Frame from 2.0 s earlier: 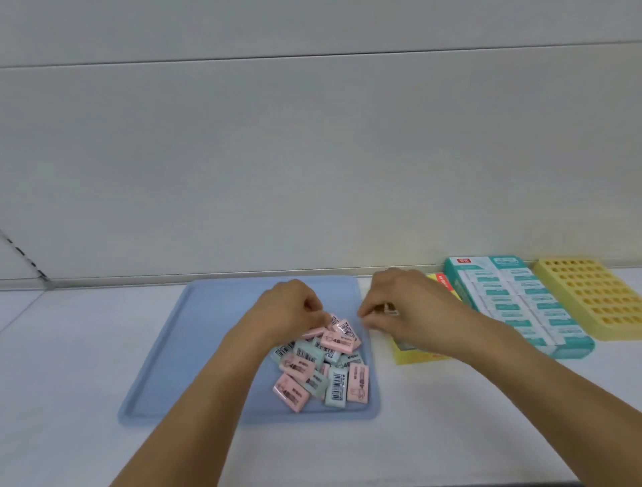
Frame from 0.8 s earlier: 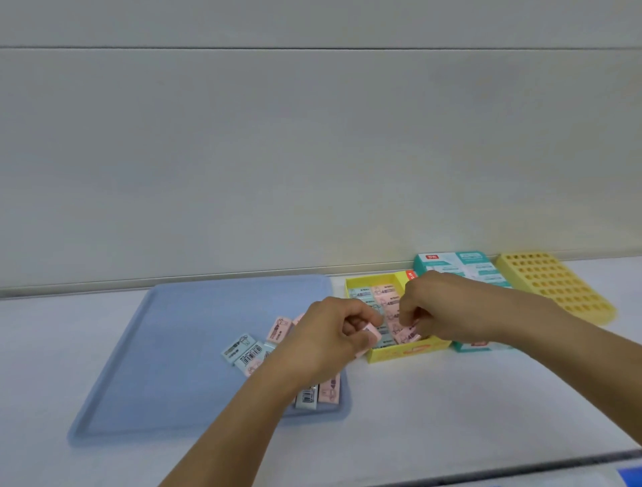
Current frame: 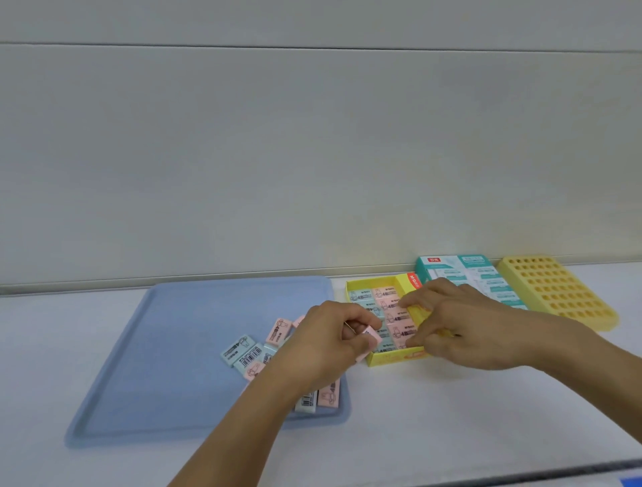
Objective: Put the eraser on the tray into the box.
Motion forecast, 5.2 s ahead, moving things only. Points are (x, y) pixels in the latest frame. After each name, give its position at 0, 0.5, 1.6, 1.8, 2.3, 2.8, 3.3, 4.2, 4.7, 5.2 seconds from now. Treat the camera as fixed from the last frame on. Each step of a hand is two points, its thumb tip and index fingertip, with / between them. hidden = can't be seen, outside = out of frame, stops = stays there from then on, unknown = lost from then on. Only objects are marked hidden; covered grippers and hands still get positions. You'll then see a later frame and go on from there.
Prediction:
pink eraser: (370, 336) (368, 336) (378, 315) (401, 276) (390, 288) hidden hidden (385, 289) stops
light blue eraser: (361, 295) (361, 295) (361, 295) (361, 295) (361, 295) (361, 295) (371, 278) (361, 289) (367, 290) (367, 290)
left hand: (374, 338)/(384, 327) (375, 335)/(384, 326) (381, 323)/(370, 284) (365, 299)/(361, 275) (379, 311)/(361, 278) (385, 325)/(359, 268) (367, 288)/(361, 280) (381, 316)/(340, 258) (377, 310)/(369, 287) (376, 316)/(371, 295)
right hand: (412, 337)/(406, 351) (401, 342)/(409, 328) (373, 310)/(377, 307) (407, 278)/(412, 279) (388, 290)/(382, 285) (370, 309)/(363, 295) (372, 281)/(376, 276) (358, 291)/(360, 285) (381, 280)/(376, 274) (382, 281)/(385, 287)

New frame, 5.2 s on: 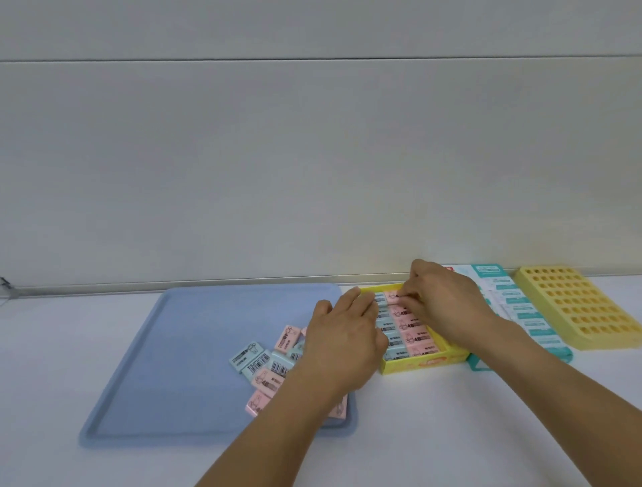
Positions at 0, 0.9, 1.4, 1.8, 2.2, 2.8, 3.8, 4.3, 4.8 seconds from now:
light blue eraser: hidden (296, 356) (320, 302) (344, 295) (358, 287) (378, 309) (375, 303) stops
light blue eraser: (246, 356) (248, 354) (278, 337) (309, 319) (321, 309) hidden (353, 294) (392, 314) (377, 312)
left hand: (385, 327)/(381, 304) (250, 352)/(267, 339) (245, 328)/(255, 320) (337, 280)/(349, 299) (338, 281)/(358, 282) (379, 326)/(361, 302) (344, 289)/(351, 288) (392, 337)/(365, 304) (340, 316)/(339, 291)
right hand: (392, 290)/(396, 296) (292, 353)/(294, 343) (320, 308)/(314, 291) (344, 305)/(350, 290) (362, 295)/(364, 279) (381, 309)/(380, 298) (364, 288)/(359, 299) (391, 315)/(390, 304) (381, 316)/(387, 326)

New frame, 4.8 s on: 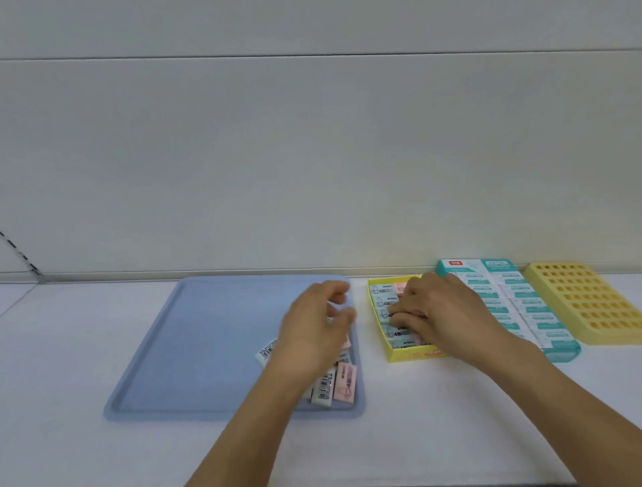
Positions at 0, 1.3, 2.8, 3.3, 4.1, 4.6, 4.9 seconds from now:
light blue eraser: hidden (358, 302) hidden (392, 312) stops
light blue eraser: hidden hidden (385, 302) (400, 326) (404, 320) (403, 337) (400, 340)
left hand: (350, 305)/(349, 281) (348, 278)/(351, 297) (374, 312)/(380, 299) (399, 356)/(394, 336) stops
right hand: (389, 306)/(395, 316) (356, 286)/(361, 272) (391, 293)/(387, 299) (413, 324)/(406, 323) (408, 319)/(420, 324) (415, 320)/(432, 337) (407, 330)/(427, 337)

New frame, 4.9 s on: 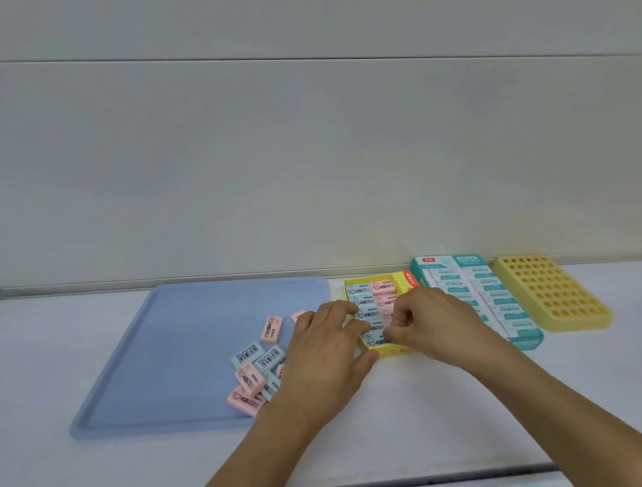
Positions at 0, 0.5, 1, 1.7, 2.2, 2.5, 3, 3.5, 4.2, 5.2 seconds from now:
pink eraser: hidden hidden (311, 328) (370, 300) (388, 282) (381, 292) (382, 289) hidden hidden (381, 286)
pink eraser: (272, 329) (272, 329) (270, 326) (323, 297) (342, 293) (342, 291) (342, 288) (342, 285) (370, 292) (387, 297)
left hand: (376, 351)/(369, 334) (377, 342)/(373, 306) (276, 323)/(264, 319) (347, 302)/(349, 300) (369, 289)/(365, 277) (365, 302)/(369, 273) (363, 303)/(364, 276) (349, 314)/(354, 270) (359, 302)/(364, 280) (381, 325)/(384, 315)
right hand: (382, 328)/(402, 333) (380, 305)/(369, 312) (299, 325)/(319, 318) (357, 313)/(356, 297) (393, 266)/(387, 275) (390, 277)/(390, 282) (387, 287)/(387, 284) (367, 272)/(358, 263) (377, 304)/(369, 283) (387, 302)/(387, 285)

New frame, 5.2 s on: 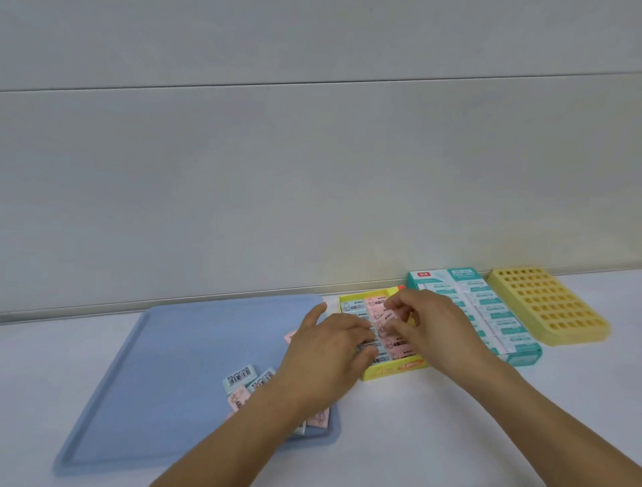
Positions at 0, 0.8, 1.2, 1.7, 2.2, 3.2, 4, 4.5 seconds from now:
pink eraser: (291, 337) (293, 341) (294, 344) (295, 344) (341, 309) (385, 308) (393, 332) (389, 324)
pink eraser: (240, 399) (240, 399) (240, 399) (241, 403) (291, 338) (345, 306) (350, 337) (335, 315)
left hand: (376, 344)/(380, 333) (330, 309)/(341, 302) (272, 352)/(270, 354) (236, 402)/(260, 390) (311, 294)/(310, 312) (372, 299)/(376, 304) (384, 348)/(365, 331) (365, 313)/(360, 307)
right hand: (382, 319)/(382, 302) (376, 311)/(376, 310) (290, 330)/(317, 334) (297, 340)/(300, 338) (339, 319)/(337, 310) (379, 310)/(390, 308) (396, 330)/(392, 312) (396, 342)/(397, 325)

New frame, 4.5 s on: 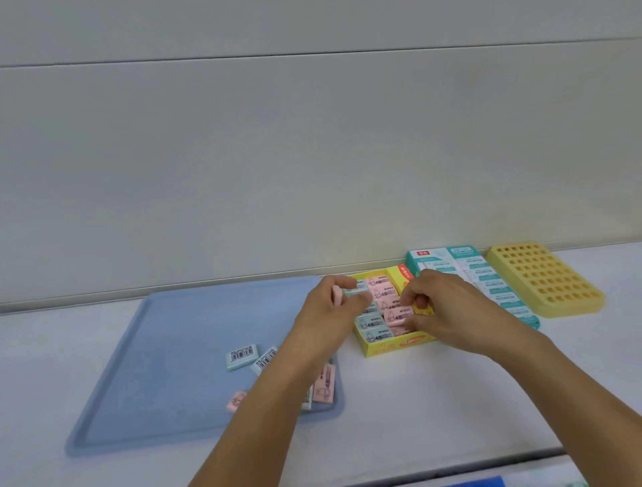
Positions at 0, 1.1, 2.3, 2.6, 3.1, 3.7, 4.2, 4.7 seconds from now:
pink eraser: (337, 295) (399, 276) (399, 321) (401, 321) (398, 317) stops
light blue eraser: (242, 355) (242, 355) (242, 355) (242, 355) (242, 355) (242, 355) (242, 355) (227, 334)
light blue eraser: (265, 360) (265, 360) (265, 360) (265, 360) (265, 360) (265, 360) (265, 360) (270, 319)
left hand: (367, 292)/(361, 287) (380, 283)/(397, 283) (391, 339)/(396, 303) (392, 339)/(395, 304) (384, 351)/(382, 332) (378, 351)/(365, 335) (241, 328)/(244, 310) (229, 320)/(235, 319)
right hand: (398, 319)/(398, 303) (387, 282)/(406, 283) (404, 314)/(397, 311) (407, 318)/(409, 318) (407, 326)/(413, 336) (386, 328)/(371, 289) (302, 336)/(291, 335) (281, 319)/(283, 315)

